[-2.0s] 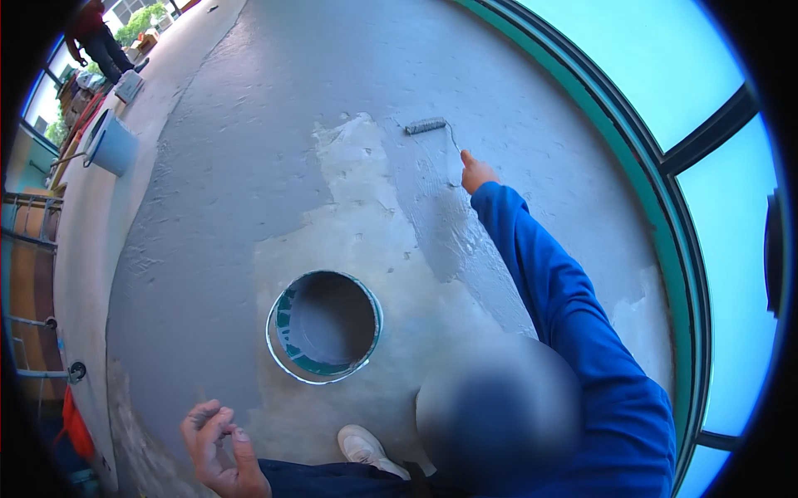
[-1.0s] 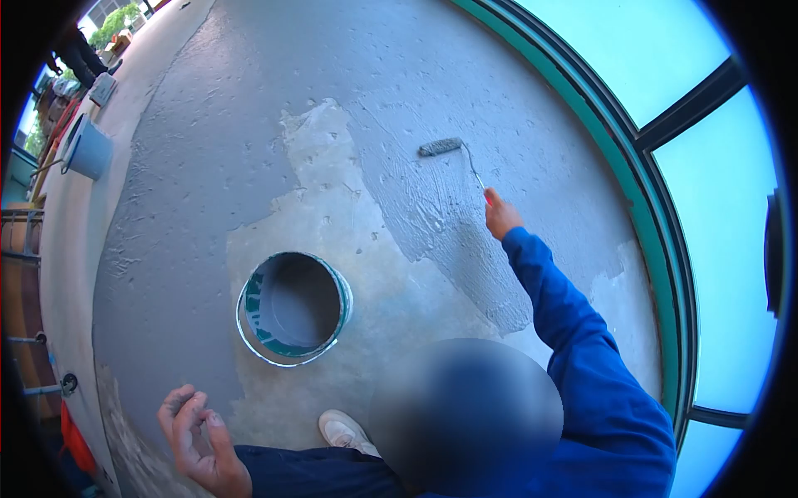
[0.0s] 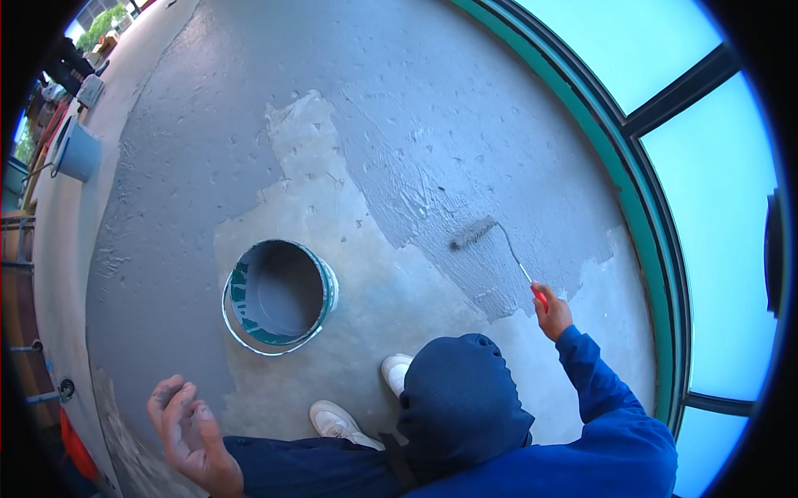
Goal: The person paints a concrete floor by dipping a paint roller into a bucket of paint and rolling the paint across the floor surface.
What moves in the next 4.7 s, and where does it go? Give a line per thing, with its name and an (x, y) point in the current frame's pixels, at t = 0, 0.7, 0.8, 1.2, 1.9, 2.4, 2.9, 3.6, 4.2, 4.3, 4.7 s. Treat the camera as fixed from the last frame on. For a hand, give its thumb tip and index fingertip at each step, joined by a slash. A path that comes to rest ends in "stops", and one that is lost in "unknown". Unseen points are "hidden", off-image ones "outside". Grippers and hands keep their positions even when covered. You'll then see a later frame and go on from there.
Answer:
small paint roller with red handle: (506, 237) (429, 106) (443, 121) (524, 243) (403, 88) (407, 112) (489, 240) (400, 146) (430, 221) (403, 177) (342, 69)
left hand: (198, 410)/(187, 387) (189, 426)/(178, 406) (189, 426)/(178, 406) unknown
right hand: (535, 296)/(534, 281) (453, 141)/(453, 132) (470, 161)/(469, 153) (546, 303)/(546, 289) (420, 120)/(422, 112) (435, 151)/(434, 142) (517, 304)/(517, 288) (426, 193)/(424, 182) (457, 283)/(456, 266) (428, 233)/(428, 217) (358, 95)/(359, 90)

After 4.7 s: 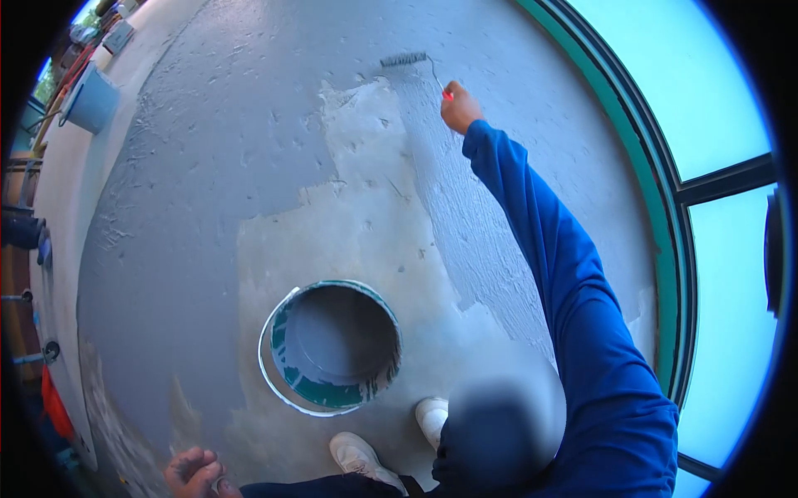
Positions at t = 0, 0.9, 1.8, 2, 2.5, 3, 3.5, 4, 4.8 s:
small paint roller with red handle: (431, 65) (554, 339) (455, 65) (465, 90) (567, 316) (554, 339) (516, 275) (581, 382) (559, 227)
left hand: (221, 482)/(213, 462) outside (221, 464)/(214, 446) (223, 470)/(215, 452) outside/(226, 493) (237, 496)/(232, 477) outside (236, 480)/(235, 461) (237, 487)/(235, 469)
right hand: (445, 101)/(446, 95) (557, 406)/(561, 392) (466, 97)/(465, 89) (491, 133)/(486, 121) (577, 378)/(579, 362) (556, 399)/(561, 385) (528, 341)/(529, 323) (575, 433)/(580, 422) (570, 284)/(570, 269)

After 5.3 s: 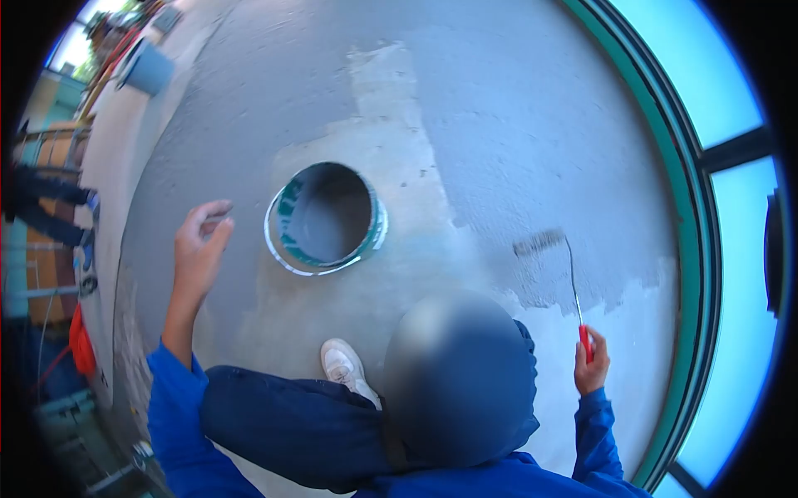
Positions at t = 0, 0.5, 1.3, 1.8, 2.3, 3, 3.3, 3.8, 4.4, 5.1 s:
small paint roller with red handle: (571, 264) (326, 198) (323, 223) (285, 263) (270, 253) (286, 255) (419, 244) (395, 152) (398, 156) (450, 201)
green paint bucket with white handle: (328, 218) (328, 218) (326, 228) (279, 255) (258, 246) (256, 236) stops
left hand: (227, 222)/(227, 206) (246, 243)/(237, 228) (276, 186)/(276, 188) (230, 215)/(234, 213) (199, 237)/(204, 234) (156, 241)/(155, 230) (151, 258)/(149, 248) (143, 302)/(140, 286) (138, 288)/(135, 270) (142, 276)/(139, 261)
right hand: (582, 342)/(588, 326) (408, 178)/(388, 169) (398, 227)/(386, 212) (339, 313)/(334, 289) (309, 324)/(323, 302) (351, 325)/(339, 321) (431, 337)/(434, 322) (404, 215)/(413, 205) (414, 216)/(422, 204) (458, 265)/(467, 255)

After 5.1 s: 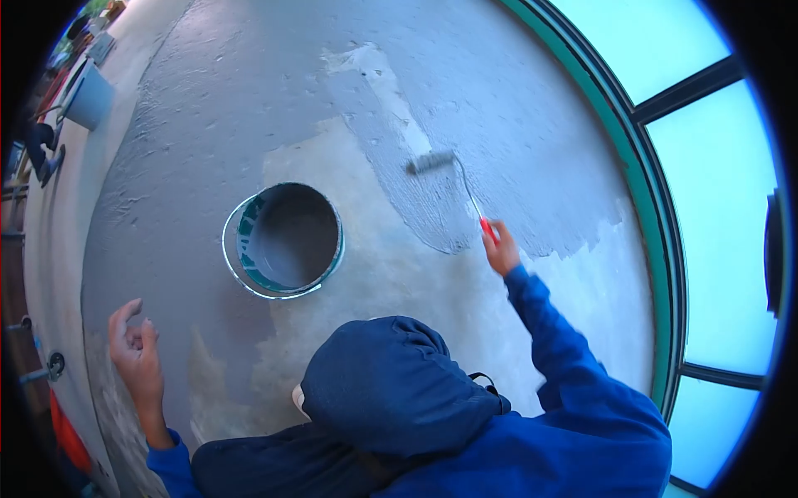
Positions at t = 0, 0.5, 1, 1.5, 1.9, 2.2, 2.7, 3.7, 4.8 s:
small paint roller with red handle: (464, 178) (475, 187) (504, 194) (287, 233) (280, 237) (323, 214) (323, 242) (407, 217) (388, 80)
left hand: (145, 324)/(136, 302) (152, 322)/(146, 301) (157, 322)/(151, 299) (138, 355)/(127, 333) (136, 366)/(125, 345) (139, 353)/(129, 333) (141, 348)/(131, 327) (146, 343)/(139, 321) (141, 388)/(127, 358)
right hand: (484, 233)/(488, 222) (502, 243)/(506, 231) (545, 286)/(546, 270) (350, 211)/(330, 206) (346, 220)/(328, 211) (434, 256)/(427, 227) (429, 276)/(411, 281) (485, 287)/(465, 282) (405, 119)/(410, 113)

